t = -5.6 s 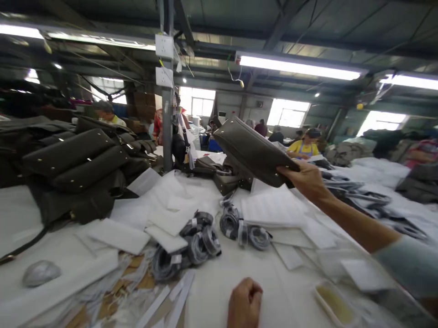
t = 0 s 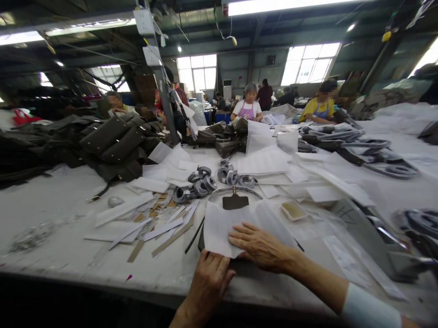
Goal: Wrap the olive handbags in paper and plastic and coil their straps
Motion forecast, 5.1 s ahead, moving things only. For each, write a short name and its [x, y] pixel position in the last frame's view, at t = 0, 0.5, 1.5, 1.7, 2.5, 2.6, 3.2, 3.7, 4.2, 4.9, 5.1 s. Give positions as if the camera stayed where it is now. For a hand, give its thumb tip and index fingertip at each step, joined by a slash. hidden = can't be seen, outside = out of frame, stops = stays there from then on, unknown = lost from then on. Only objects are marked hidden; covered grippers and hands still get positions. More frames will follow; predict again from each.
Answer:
left hand: [232, 267]/[233, 256] [240, 227]/[246, 221] [237, 222]/[237, 219] [235, 222]/[236, 222] [236, 222]/[237, 220] [237, 221]/[237, 220] [241, 227]/[239, 217] [236, 216]/[233, 217] [236, 215]/[234, 218] [236, 213]/[232, 217] [234, 212]/[230, 217]
right hand: [239, 258]/[226, 243] [239, 274]/[226, 236] [239, 231]/[235, 220] [239, 233]/[234, 217] [237, 233]/[238, 224] [240, 235]/[237, 221] [241, 236]/[238, 216] [240, 219]/[240, 217] [242, 216]/[245, 218] [243, 210]/[247, 218] [243, 209]/[247, 211]

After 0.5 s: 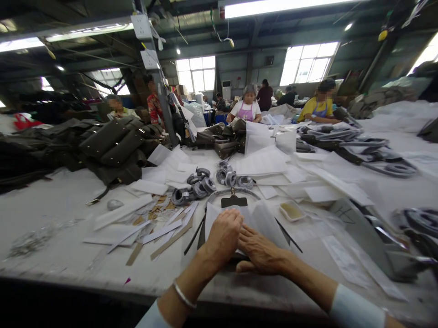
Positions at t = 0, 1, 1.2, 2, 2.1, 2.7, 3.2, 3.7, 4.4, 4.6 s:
left hand: [238, 228]/[244, 222] [236, 224]/[236, 220] [234, 223]/[234, 223] [235, 223]/[235, 221] [235, 222]/[235, 221] [239, 228]/[237, 218] [234, 218]/[232, 219] [234, 216]/[233, 219] [234, 214]/[230, 219] [232, 213]/[229, 218]
right hand: [237, 276]/[224, 238] [238, 232]/[234, 221] [238, 234]/[233, 218] [235, 234]/[236, 226] [238, 237]/[236, 222] [239, 238]/[237, 217] [239, 220]/[239, 218] [240, 217]/[243, 219] [241, 211]/[246, 219] [242, 210]/[246, 212]

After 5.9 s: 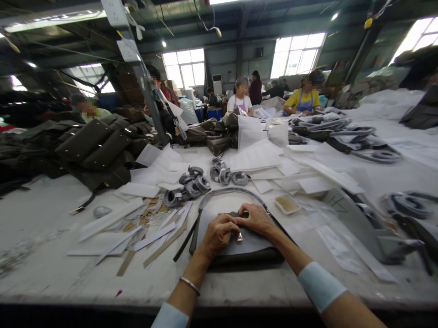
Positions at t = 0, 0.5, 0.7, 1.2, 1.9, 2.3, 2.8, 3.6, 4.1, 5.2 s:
left hand: [228, 229]/[240, 233] [232, 239]/[242, 240] [240, 258]/[244, 239] [243, 271]/[243, 241] [246, 261]/[243, 234] [248, 269]/[245, 242] [247, 263]/[243, 244] [250, 268]/[241, 249] [242, 253]/[241, 258] [168, 205]/[168, 204]
right hand: [233, 220]/[241, 216] [235, 222]/[241, 217] [235, 222]/[241, 217] [234, 222]/[241, 217] [236, 221]/[240, 216] [239, 217]/[240, 219] [236, 236]/[233, 239] [241, 238]/[238, 243] [245, 242]/[244, 249] [237, 242]/[234, 233]

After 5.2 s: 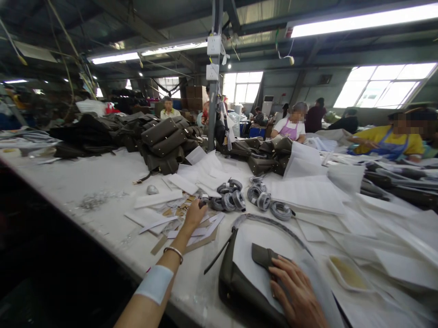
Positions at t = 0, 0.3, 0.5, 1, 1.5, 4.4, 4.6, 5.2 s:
olive handbag: [267, 281] [265, 276] [267, 279] [268, 276] [267, 277] [263, 277] [268, 278] [277, 289]
white foam pad: [145, 220] [145, 220] [145, 220] [145, 220] [145, 220] hidden [198, 195] [276, 238]
coiled wrapped strap: [211, 202] [195, 201] stops
left hand: [204, 206]/[203, 205] [188, 206]/[187, 195] [203, 216]/[205, 208] [206, 220]/[207, 219] [195, 212]/[198, 213] unknown
right hand: [272, 284]/[270, 272] [271, 285]/[269, 270] [271, 282]/[267, 272] [271, 281]/[267, 272] [270, 284]/[268, 272] [271, 284]/[269, 270] [270, 283]/[268, 270] [276, 279]/[277, 284]

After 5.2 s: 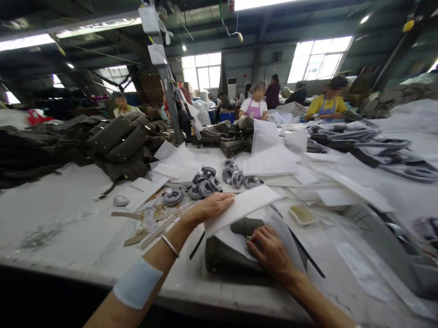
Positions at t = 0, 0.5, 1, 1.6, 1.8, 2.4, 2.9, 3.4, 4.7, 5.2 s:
white foam pad: [241, 209] [256, 241] [247, 243] [250, 245] [252, 249] [250, 245] [245, 244] [249, 245] stops
left hand: [232, 202]/[237, 203] [250, 235]/[255, 234] [252, 235]/[253, 234] [260, 267]/[251, 244] [256, 263]/[252, 242] [225, 265]/[238, 238] [232, 270]/[235, 238] [225, 258]/[238, 246] [246, 246]/[250, 250] [254, 224]/[257, 222]
right hand: [250, 241]/[252, 244] [268, 252]/[264, 253] [257, 240]/[252, 226] [259, 246]/[252, 237] [258, 256]/[250, 238] [263, 283]/[250, 239] [261, 263]/[247, 240] [269, 262]/[247, 242] [259, 266]/[247, 248] [263, 264]/[255, 259]

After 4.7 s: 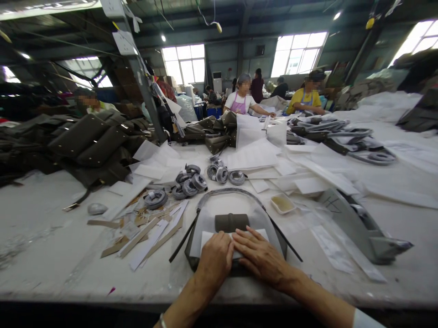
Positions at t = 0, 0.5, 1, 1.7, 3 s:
left hand: [230, 242]/[234, 245] [238, 219]/[241, 216] [238, 220]/[240, 212] stops
right hand: [243, 259]/[230, 243] [245, 257]/[237, 253] [259, 253]/[250, 236] [302, 203]/[294, 196] [309, 195]/[309, 200]

